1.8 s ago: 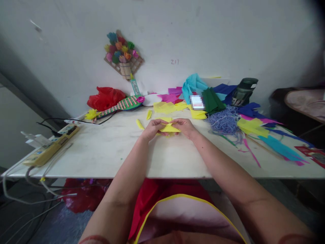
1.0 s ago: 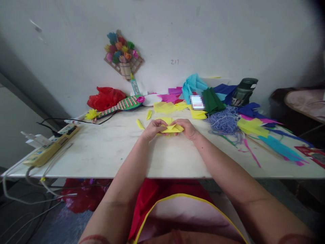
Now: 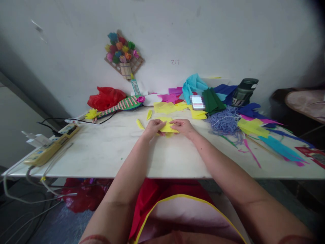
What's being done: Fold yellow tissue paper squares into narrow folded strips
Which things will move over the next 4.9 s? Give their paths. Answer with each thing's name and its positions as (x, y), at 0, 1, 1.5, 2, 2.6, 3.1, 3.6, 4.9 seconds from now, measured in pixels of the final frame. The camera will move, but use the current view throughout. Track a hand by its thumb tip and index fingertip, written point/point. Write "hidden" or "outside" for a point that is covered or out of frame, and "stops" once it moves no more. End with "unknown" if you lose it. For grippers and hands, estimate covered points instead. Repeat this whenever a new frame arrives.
right hand: (170, 127)/(169, 123) (172, 121)/(174, 127) (175, 126)/(170, 120) (173, 126)/(169, 123) (174, 125)/(169, 122) (173, 127)/(169, 124) (175, 122)/(172, 124) (172, 124)/(173, 126)

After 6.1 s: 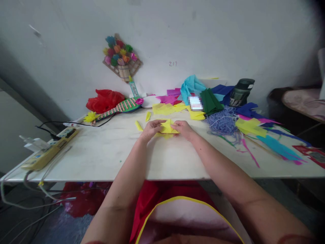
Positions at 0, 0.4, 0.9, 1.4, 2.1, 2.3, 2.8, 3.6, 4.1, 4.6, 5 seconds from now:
left hand: (164, 128)/(166, 122) (165, 126)/(167, 123) (166, 127)/(167, 127) (167, 128)/(165, 127) (165, 127)/(164, 125) (164, 127)/(164, 125) (161, 127)/(165, 125) (162, 128)/(164, 126) (163, 124)/(163, 124) (168, 130)/(164, 132) (167, 130)/(164, 133)

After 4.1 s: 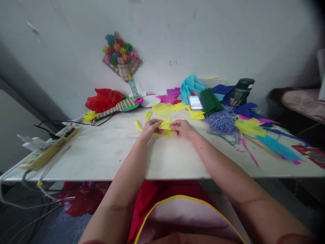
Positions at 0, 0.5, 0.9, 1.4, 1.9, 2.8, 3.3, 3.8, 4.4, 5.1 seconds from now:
yellow tissue paper folded into a strip: (165, 127) (167, 130) (167, 131) (165, 128) (151, 119) (161, 127) (170, 131) (169, 130) stops
left hand: (162, 123)/(163, 123) (168, 129)/(164, 132) (167, 129)/(164, 132) (165, 126)/(160, 129) (154, 116)/(156, 121) (162, 122)/(161, 129) (167, 126)/(164, 132) (167, 125)/(164, 132) (166, 124)/(163, 126) (168, 124)/(165, 126)

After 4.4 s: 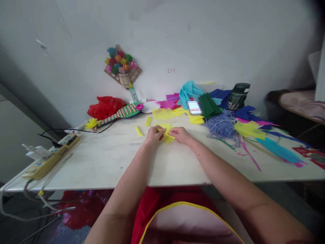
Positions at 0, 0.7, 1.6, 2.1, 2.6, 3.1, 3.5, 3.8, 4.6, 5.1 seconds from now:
yellow tissue paper folded into a strip: (169, 136) (168, 133) (158, 128) (167, 131) (147, 120) (145, 127) (144, 128) (144, 129) stops
left hand: (167, 129)/(164, 132) (168, 129)/(166, 131) (159, 122)/(161, 125) (167, 128)/(164, 130) (149, 123)/(148, 122) (144, 132)/(143, 128) (154, 129)/(152, 133) (158, 134)/(155, 136) (155, 125)/(154, 126) (155, 126)/(155, 126)
right hand: (169, 133)/(169, 136) (168, 132)/(172, 136) (170, 130)/(174, 135) (170, 131)/(173, 135) (170, 132)/(169, 135) (168, 139)/(164, 139) (168, 137)/(165, 138) (169, 137)/(166, 137) (171, 133)/(168, 132) (178, 121)/(174, 124)

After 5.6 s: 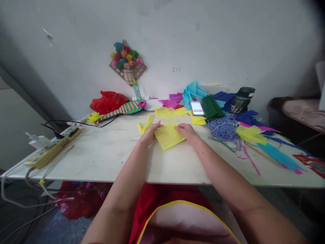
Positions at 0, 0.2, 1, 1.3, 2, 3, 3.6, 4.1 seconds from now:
left hand: (160, 122)/(163, 128) (165, 128)/(166, 130) (167, 133)/(165, 134) stops

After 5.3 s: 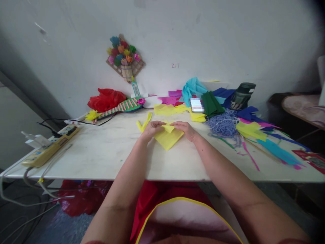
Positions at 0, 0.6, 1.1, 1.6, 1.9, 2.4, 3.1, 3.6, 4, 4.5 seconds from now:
right hand: (175, 127)/(170, 126) (172, 128)/(171, 130) (175, 128)/(170, 126) (177, 125)/(173, 127) (173, 126)/(172, 129) (172, 129)/(176, 133) (178, 119)/(173, 123) (171, 128)/(171, 125) (169, 133)/(169, 130) (170, 130)/(169, 129)

